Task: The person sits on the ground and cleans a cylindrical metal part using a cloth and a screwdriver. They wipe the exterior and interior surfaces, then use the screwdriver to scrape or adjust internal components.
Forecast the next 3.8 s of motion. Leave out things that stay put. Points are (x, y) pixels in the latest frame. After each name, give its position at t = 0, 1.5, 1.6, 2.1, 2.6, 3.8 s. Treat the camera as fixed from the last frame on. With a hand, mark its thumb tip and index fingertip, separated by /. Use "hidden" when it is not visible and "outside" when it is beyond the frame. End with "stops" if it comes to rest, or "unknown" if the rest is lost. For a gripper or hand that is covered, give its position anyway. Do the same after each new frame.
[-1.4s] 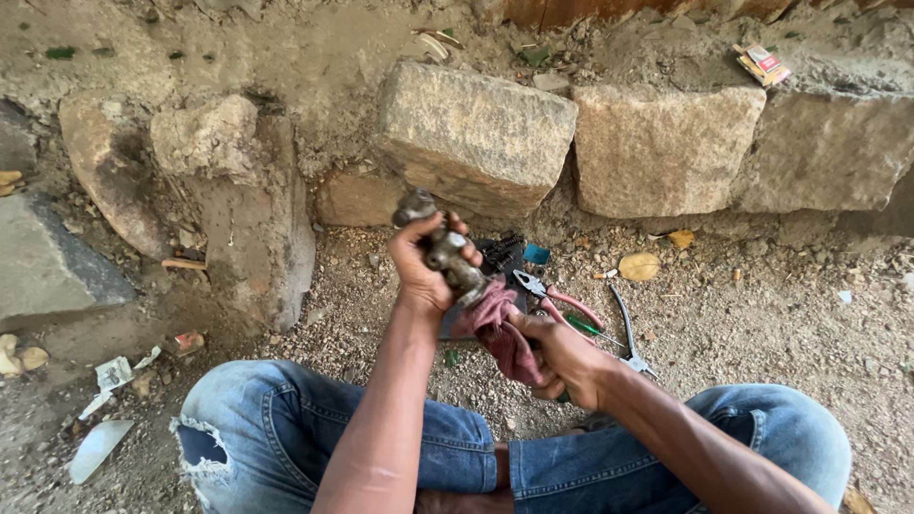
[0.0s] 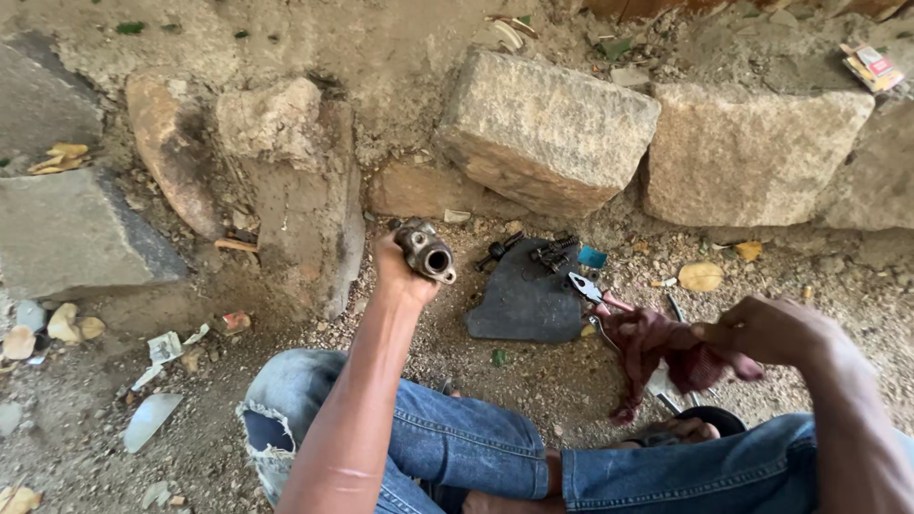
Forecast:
cylindrical metal part with flange: (426, 253) (478, 292) (479, 294) (457, 280) (465, 285) (479, 301)
maroon cloth rag: (671, 353) (620, 318) stops
small blue sandpaper piece: (591, 257) (591, 257) (591, 257) (591, 257) (590, 255) (509, 317)
left hand: (410, 231)/(422, 222) (462, 267)/(474, 267) (461, 271)/(473, 269) (436, 248)/(454, 252) (443, 253)/(460, 257) (455, 275)/(460, 274)
right hand: (703, 333)/(713, 341) (520, 326)/(504, 284) (512, 326)/(511, 280) (616, 280)/(606, 259) (600, 258)/(585, 252) (524, 328)/(520, 314)

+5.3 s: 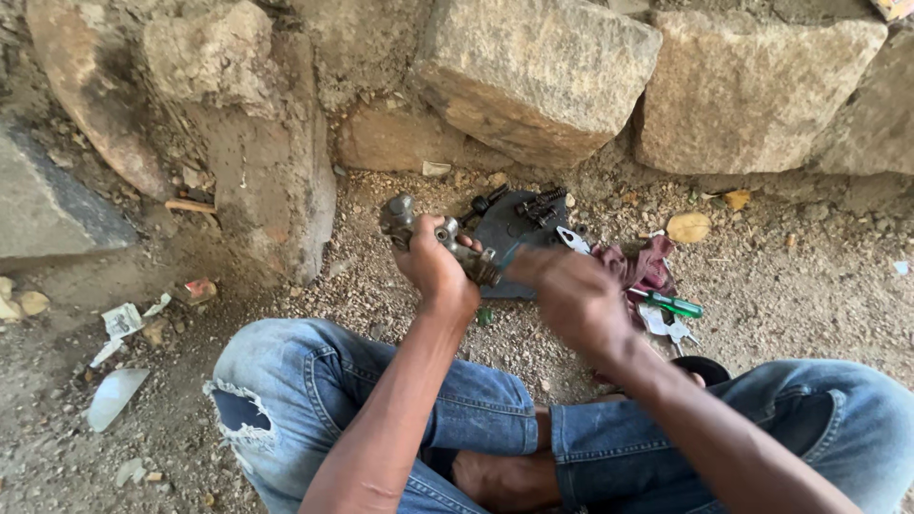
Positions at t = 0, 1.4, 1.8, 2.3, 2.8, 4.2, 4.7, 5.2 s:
cylindrical metal part with flange: (443, 240) (443, 235) (446, 234) (450, 240) (486, 246) (532, 246) (527, 253) (511, 263)
small blue sandpaper piece: (507, 258) hidden hidden hidden (521, 232) (591, 246) (570, 246) (551, 257)
left hand: (435, 219)/(428, 221) (449, 221)/(433, 217) (449, 216)/(445, 217) (450, 207)/(452, 207) (480, 207)/(492, 214) (553, 273)/(544, 235) (546, 277)/(540, 254) (532, 267)/(520, 265)
right hand: (545, 261)/(520, 268) (544, 276)/(515, 281) (544, 276)/(514, 273) (528, 269)/(526, 237) (535, 258)/(526, 246) (591, 227)/(587, 208) (561, 235)/(562, 209) (546, 244)/(543, 257)

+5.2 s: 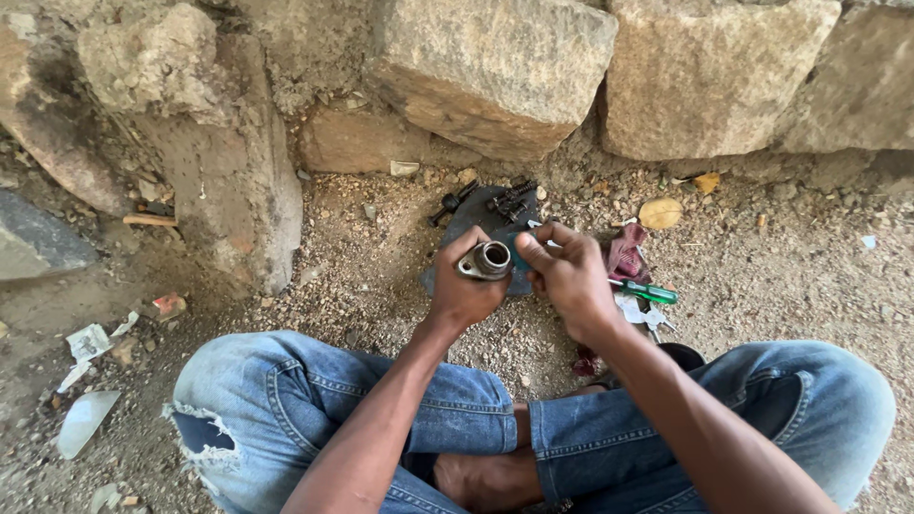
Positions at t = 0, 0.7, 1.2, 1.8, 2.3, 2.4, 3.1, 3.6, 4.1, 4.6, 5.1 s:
cylindrical metal part with flange: (487, 260) (480, 255) (493, 265) (499, 271) (489, 266) (490, 268) (483, 263) (474, 256) (472, 264) (461, 265) (476, 275)
small blue sandpaper piece: (520, 253) (509, 261) (508, 238) (513, 239) (506, 242) (503, 240) (512, 254) (509, 259) (531, 235) (522, 236) (516, 229)
left hand: (508, 262)/(496, 261) (501, 252)/(490, 258) (511, 261)/(498, 262) (513, 270)/(502, 270) (512, 266)/(497, 264) (512, 269)/(498, 269) (507, 264)/(495, 265) (503, 256)/(494, 257) (497, 258)/(483, 265) (483, 256)/(469, 262) (494, 265)/(478, 268)
right hand: (520, 238)/(518, 252) (514, 235)/(514, 230) (518, 234)/(517, 228) (529, 226)/(525, 219) (518, 236)/(513, 227) (518, 231)/(509, 223) (526, 230)/(518, 226) (515, 230)/(510, 225) (530, 225)/(525, 221) (520, 237)/(521, 229) (516, 232)/(519, 221)

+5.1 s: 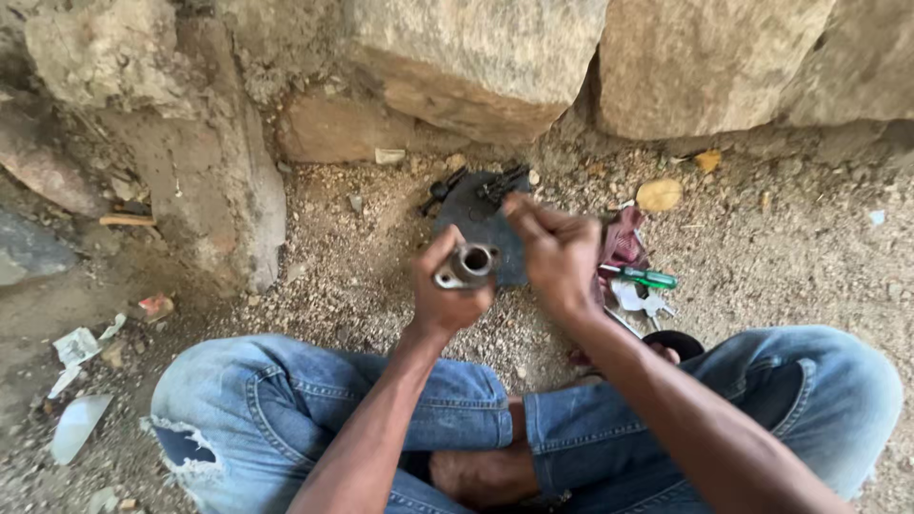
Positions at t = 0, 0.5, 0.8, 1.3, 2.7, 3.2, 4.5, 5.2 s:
cylindrical metal part with flange: (468, 266) (475, 251) (487, 255) (479, 254) (481, 257) (476, 259) (469, 248) (470, 247)
small blue sandpaper piece: (508, 217) hidden hidden hidden (511, 230) (499, 243) (500, 265) (500, 263)
left hand: (487, 254)/(471, 258) (496, 246)/(476, 252) (506, 249)/(487, 248) (498, 246)/(478, 251) (504, 257)/(487, 259) (499, 257)/(484, 258) (498, 252)/(487, 251) (497, 252)/(487, 250)
right hand: (509, 220)/(511, 208) (502, 215)/(503, 204) (506, 221)/(509, 216) (501, 221)/(497, 217) (521, 214)/(514, 213) (503, 226)/(507, 239) (508, 227)/(512, 237) (508, 226)/(509, 230)

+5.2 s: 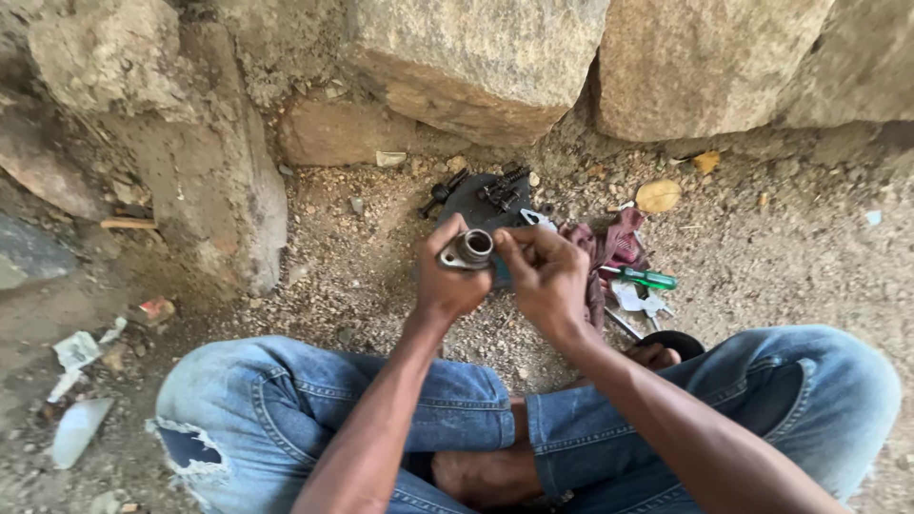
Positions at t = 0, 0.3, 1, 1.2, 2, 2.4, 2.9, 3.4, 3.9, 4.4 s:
cylindrical metal part with flange: (470, 248) (487, 261) (491, 262) (472, 255) (468, 258) (468, 254) (462, 247) (461, 287) (472, 272) (470, 247)
small blue sandpaper piece: (500, 264) hidden hidden hidden (499, 264) (501, 261) (518, 240) (528, 230) (521, 249) (502, 257)
left hand: (497, 254)/(487, 252) (500, 257)/(490, 258) (501, 257)/(491, 256) (493, 259)/(483, 264) (495, 261)/(480, 259) (489, 258)/(476, 253) (488, 254)/(482, 241) (497, 275)/(495, 255) (516, 292)/(491, 226) (496, 255)/(474, 233)
right hand: (508, 228)/(509, 232) (508, 229)/(510, 237) (517, 230)/(521, 248) (509, 230)/(514, 242) (501, 237)/(501, 231) (509, 243)/(505, 238) (525, 216)/(522, 215) (532, 219)/(534, 211) (529, 236)/(534, 231) (511, 243)/(514, 254)

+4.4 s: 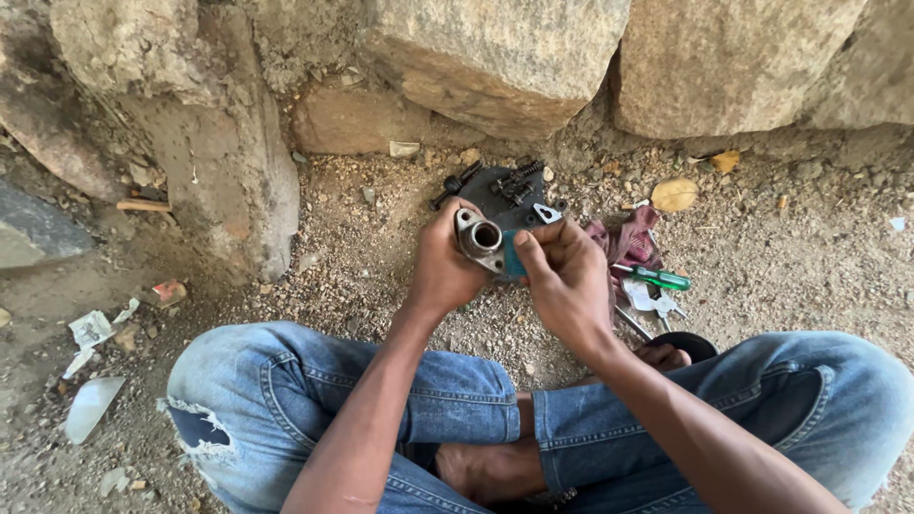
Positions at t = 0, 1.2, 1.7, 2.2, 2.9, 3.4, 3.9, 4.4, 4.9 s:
cylindrical metal part with flange: (481, 240) (490, 246) (488, 248) (488, 252) (485, 244) (492, 253) stops
small blue sandpaper piece: (513, 251) (515, 250) (516, 246) (528, 238) (547, 227) (519, 257) (516, 264) (520, 266) (536, 241)
left hand: (507, 249)/(486, 227) (496, 233)/(468, 229) (501, 236)/(476, 231) (514, 245)/(485, 234) (525, 244)/(492, 221) (515, 248)/(483, 230) stops
right hand: (522, 237)/(525, 248) (522, 234)/(520, 245) (522, 230)/(519, 240) (520, 233)/(520, 247) (558, 204)/(559, 219) (521, 230)/(526, 242) stops

